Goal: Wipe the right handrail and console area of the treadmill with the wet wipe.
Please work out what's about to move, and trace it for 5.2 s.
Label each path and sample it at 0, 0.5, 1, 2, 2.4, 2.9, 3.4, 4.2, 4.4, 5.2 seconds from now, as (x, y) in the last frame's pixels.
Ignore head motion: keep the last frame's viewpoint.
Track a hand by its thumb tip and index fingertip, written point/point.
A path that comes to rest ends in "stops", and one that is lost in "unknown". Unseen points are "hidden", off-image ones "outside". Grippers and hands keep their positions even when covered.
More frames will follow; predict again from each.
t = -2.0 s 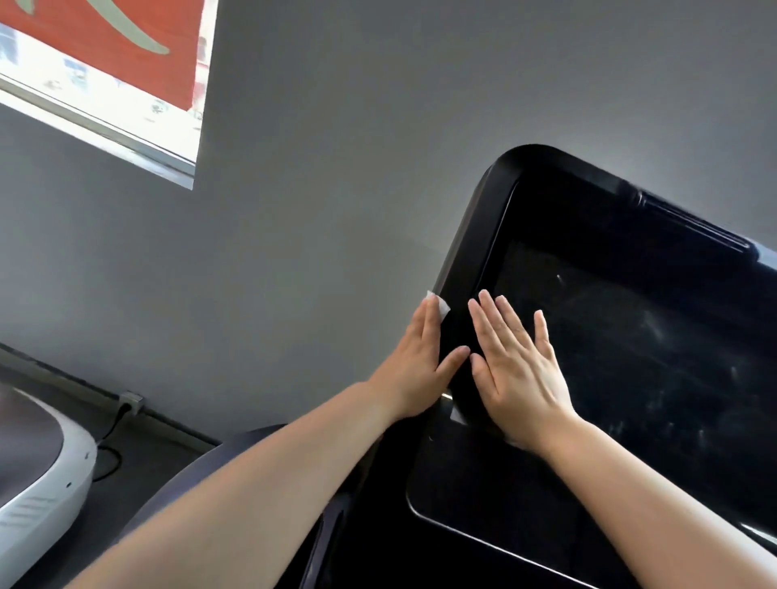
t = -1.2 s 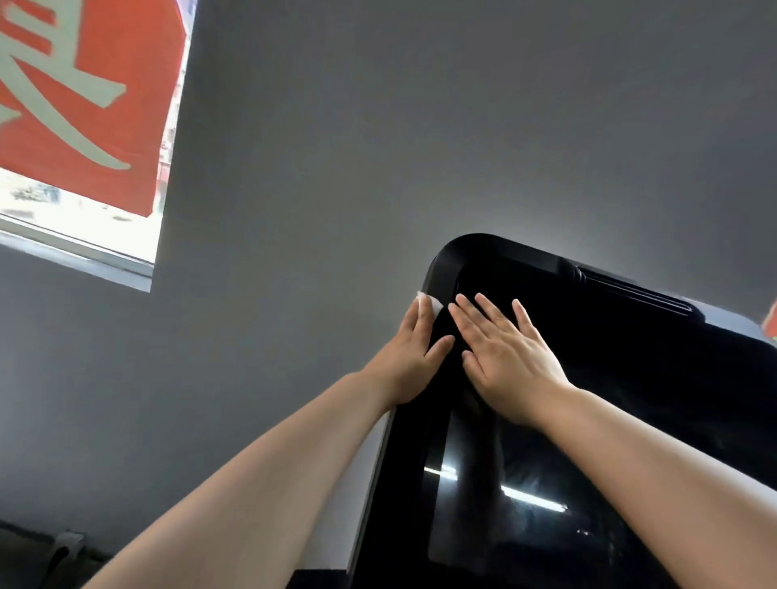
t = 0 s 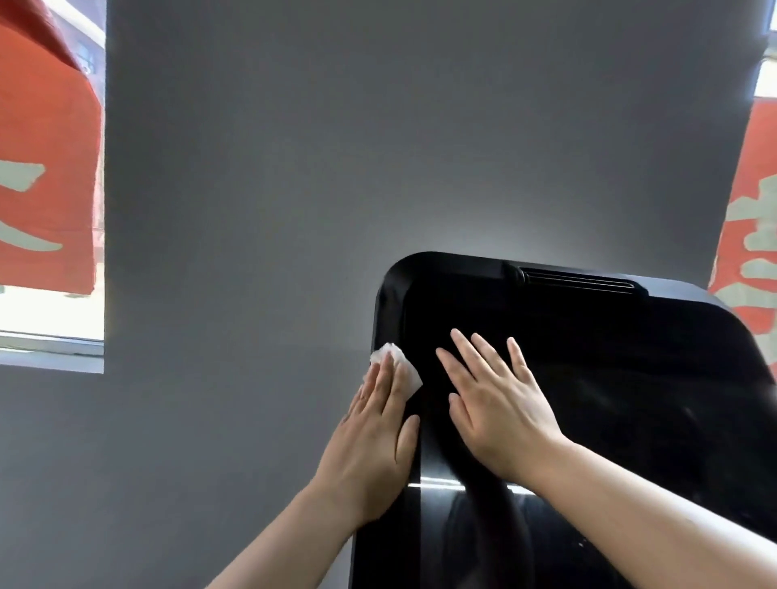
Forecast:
white wet wipe: (398, 368) (413, 279) (401, 368) (390, 541) (395, 445) outside outside outside outside outside
left hand: (421, 412)/(401, 349) (428, 306)/(409, 262) (432, 409)/(402, 346) outside/(406, 542) (432, 497)/(410, 430) outside outside outside outside outside
right hand: (448, 397)/(442, 361) (454, 381)/(441, 341) (454, 396)/(444, 363) outside/(466, 566) outside outside outside outside outside outside

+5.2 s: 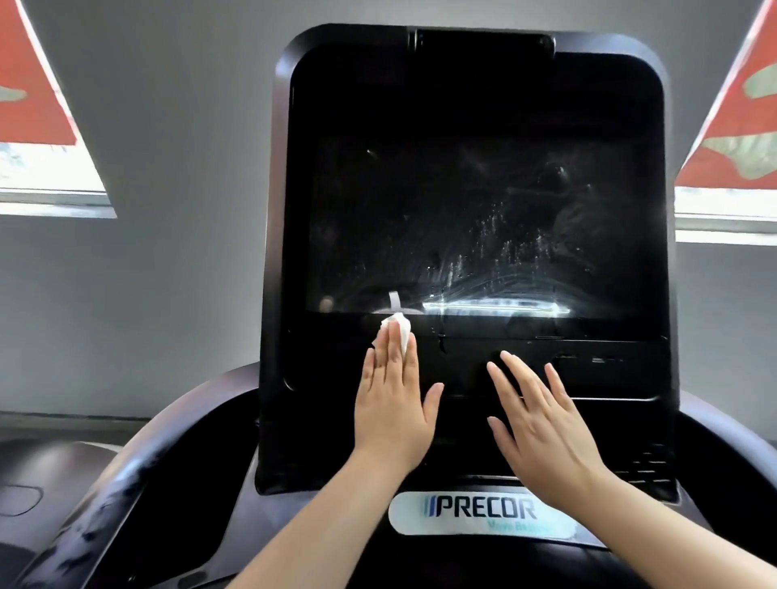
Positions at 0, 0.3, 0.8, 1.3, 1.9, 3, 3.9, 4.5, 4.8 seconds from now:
white wet wipe: (397, 329) (496, 373) (439, 349) (484, 330) (497, 365) (594, 340) (505, 335) (531, 366) (524, 341)
left hand: (433, 379)/(399, 335) (498, 433)/(505, 374) (373, 400)/(384, 362) (346, 416)/(357, 370) (337, 427)/(351, 378) (421, 448)/(441, 389) (413, 448)/(439, 390) (411, 449)/(439, 393) (422, 444)/(442, 390)
right hand: (492, 400)/(498, 367) (520, 421)/(503, 368) (419, 407)/(424, 355) (439, 363)/(479, 322) (477, 410)/(490, 364) (560, 362)/(592, 324) (482, 379)/(492, 329) (518, 409)/(526, 366) (491, 383)/(509, 331)

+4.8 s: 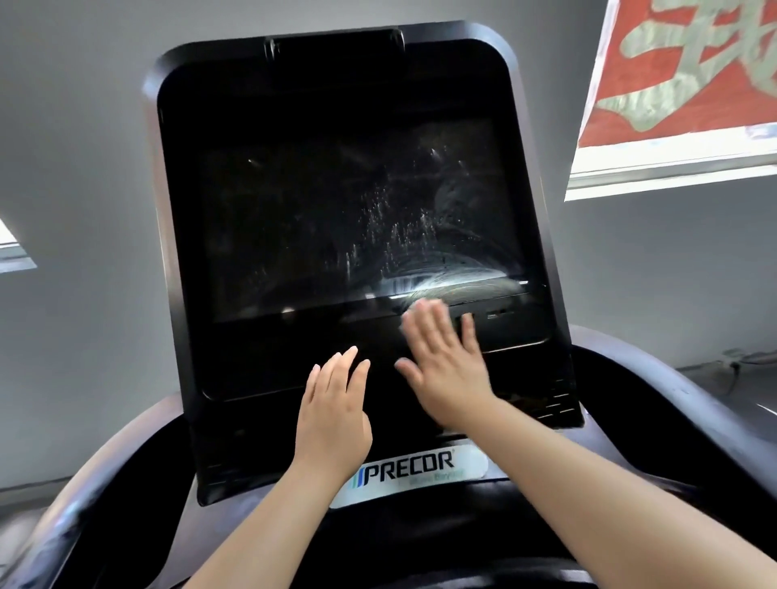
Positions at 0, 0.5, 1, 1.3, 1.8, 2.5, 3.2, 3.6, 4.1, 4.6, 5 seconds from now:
white wet wipe: (420, 312) (471, 304) (458, 345) (334, 365) (205, 395) (495, 366) (436, 362) (481, 367) (544, 344) (559, 306) (560, 306)
left hand: (347, 425)/(359, 372) (362, 416)/(374, 361) (299, 456)/(311, 391) (238, 486)/(245, 416) (175, 478)/(194, 421) (334, 430)/(350, 376) (358, 429)/(374, 370) (402, 401)/(416, 354) (466, 358)/(465, 318) (502, 331)/(501, 295) (502, 331)/(501, 295)
right hand: (396, 356)/(409, 306) (443, 347)/(455, 299) (479, 391)/(451, 346) (373, 414)/(332, 375) (239, 452)/(195, 413) (519, 390)/(484, 362) (461, 398)/(430, 368) (501, 406)/(473, 370) (544, 378)/(529, 338) (529, 336)/(553, 297) (534, 338)/(550, 297)

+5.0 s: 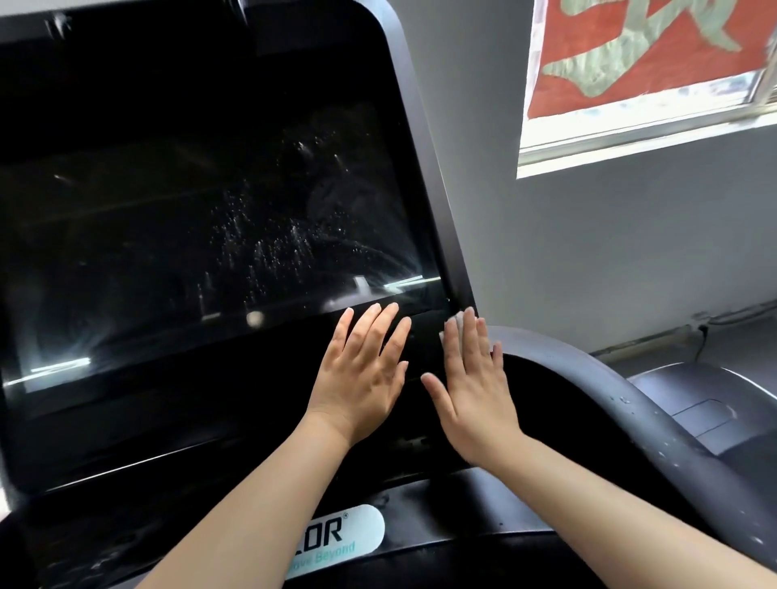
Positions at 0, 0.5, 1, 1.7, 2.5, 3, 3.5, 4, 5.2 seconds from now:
white wet wipe: (461, 325) (456, 290) (428, 181) (423, 130) (412, 91) (395, 65) outside outside outside
left hand: (402, 358)/(399, 314) (406, 326)/(397, 292) (389, 238)/(383, 180) (376, 181)/(363, 102) (379, 198)/(374, 107) (350, 159)/(345, 75) (270, 67)/outside (255, 70)/outside (255, 78)/outside
right hand: (428, 371)/(454, 312) (431, 340)/(455, 278) (394, 225)/(409, 159) (387, 184)/(425, 120) (383, 151)/(413, 83) (371, 126)/(397, 54) (325, 43)/outside (299, 38)/outside outside

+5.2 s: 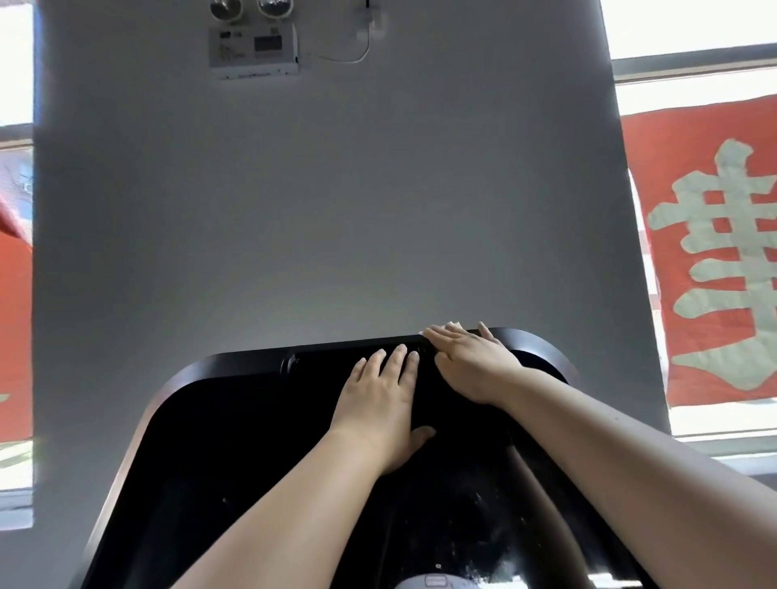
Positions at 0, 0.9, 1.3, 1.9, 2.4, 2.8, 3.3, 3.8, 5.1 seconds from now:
white wet wipe: (449, 329) (417, 334) (337, 337) (266, 348) (286, 403) (412, 399) (527, 383) (448, 373) (507, 379)
left hand: (434, 414)/(413, 336) (319, 442)/(313, 386) (322, 443)/(317, 388) (211, 463)/(230, 465) (247, 480)/(260, 463) (326, 476)/(335, 418) (362, 487)/(364, 433) (362, 486)/(365, 435) (357, 481)/(363, 437)
right hand: (439, 349)/(421, 325) (406, 337)/(407, 337) (307, 346)/(312, 351) (241, 371)/(240, 343) (269, 452)/(276, 401) (399, 445)/(401, 383) (484, 416)/(511, 371) (428, 422)/(443, 360) (462, 409)/(492, 364)

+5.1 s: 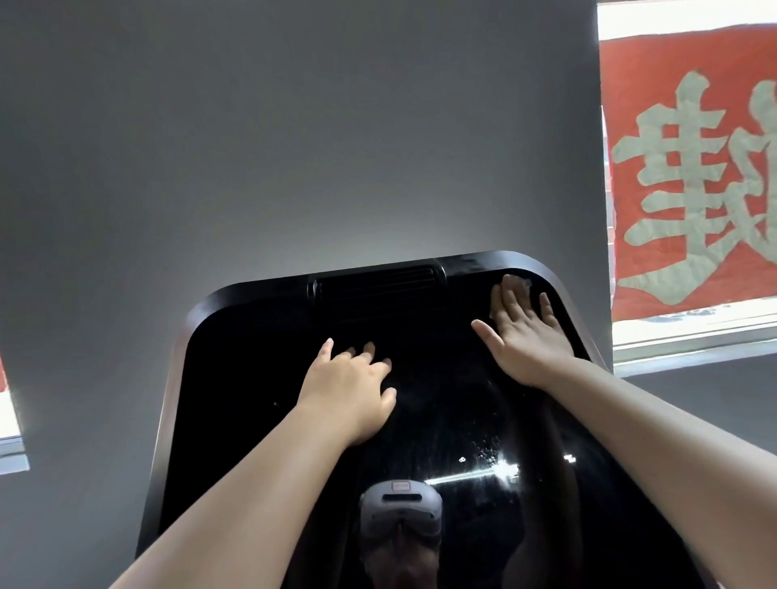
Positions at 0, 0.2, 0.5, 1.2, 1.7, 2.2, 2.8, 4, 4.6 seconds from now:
white wet wipe: (511, 293) (538, 290) (562, 326) (625, 423) (672, 502) outside outside (164, 551) (165, 543)
left hand: (395, 379)/(391, 347) (391, 380)/(389, 347) (388, 378)/(386, 343) outside/(520, 573) outside outside outside outside/(117, 567) outside/(185, 577)
right hand: (474, 320)/(496, 282) (504, 326)/(518, 281) unknown

